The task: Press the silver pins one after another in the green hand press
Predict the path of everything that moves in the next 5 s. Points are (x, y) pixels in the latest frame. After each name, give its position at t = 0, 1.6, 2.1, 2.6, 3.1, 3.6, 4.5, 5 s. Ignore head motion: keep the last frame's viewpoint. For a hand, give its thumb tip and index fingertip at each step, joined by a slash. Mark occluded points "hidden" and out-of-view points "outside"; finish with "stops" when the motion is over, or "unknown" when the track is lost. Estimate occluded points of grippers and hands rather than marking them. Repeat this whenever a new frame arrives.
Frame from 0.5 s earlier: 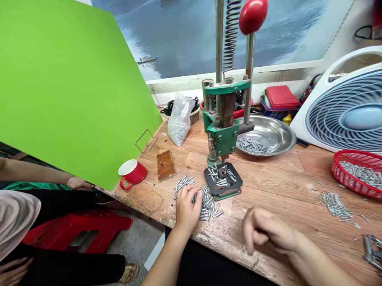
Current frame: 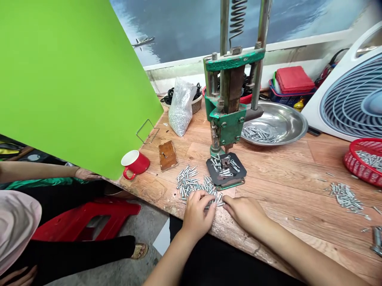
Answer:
silver pin: hidden (223, 206) (230, 212) (229, 204) hidden hidden hidden hidden
left hand: (213, 205)/(216, 198) (224, 212)/(221, 203) (230, 215)/(227, 211) (230, 210)/(228, 204) (226, 212)/(231, 204) (206, 210)/(201, 188) (191, 178)/(192, 177) (198, 212)/(191, 181)
right hand: (227, 205)/(226, 202) (226, 213)/(223, 202) (247, 203)/outside unknown

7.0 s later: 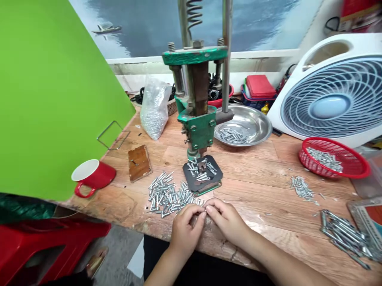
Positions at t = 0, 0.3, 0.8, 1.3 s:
left hand: (204, 214)/(205, 213) (205, 216)/(209, 211) (180, 205)/(181, 199) (211, 219)/(217, 211)
right hand: (208, 208)/(205, 211) (208, 207)/(206, 209) (206, 212)/(203, 205) (216, 210)/(210, 207)

